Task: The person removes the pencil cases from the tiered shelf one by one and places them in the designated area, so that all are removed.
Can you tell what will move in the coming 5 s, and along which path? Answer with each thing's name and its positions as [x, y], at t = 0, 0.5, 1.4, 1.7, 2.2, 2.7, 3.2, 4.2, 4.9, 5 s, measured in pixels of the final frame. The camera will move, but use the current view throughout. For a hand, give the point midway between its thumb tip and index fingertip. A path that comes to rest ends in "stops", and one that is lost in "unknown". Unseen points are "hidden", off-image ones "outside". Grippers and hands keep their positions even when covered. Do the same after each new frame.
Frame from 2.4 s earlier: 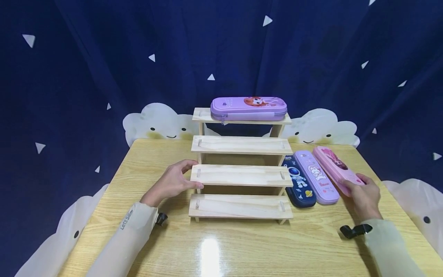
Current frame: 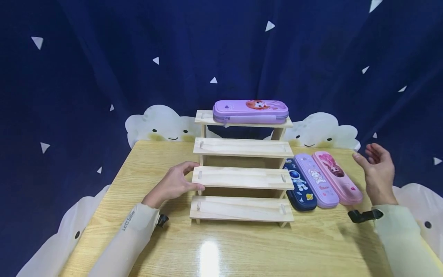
right hand: [365, 149] [367, 107] [323, 73] [305, 75] [283, 88] [274, 101] [270, 105] [268, 112] [270, 109] [272, 107]

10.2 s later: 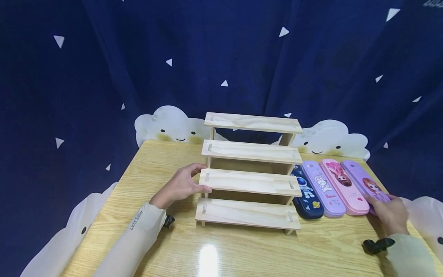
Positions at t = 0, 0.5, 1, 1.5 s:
right hand: [380, 196] [379, 195] [382, 192] [382, 173]

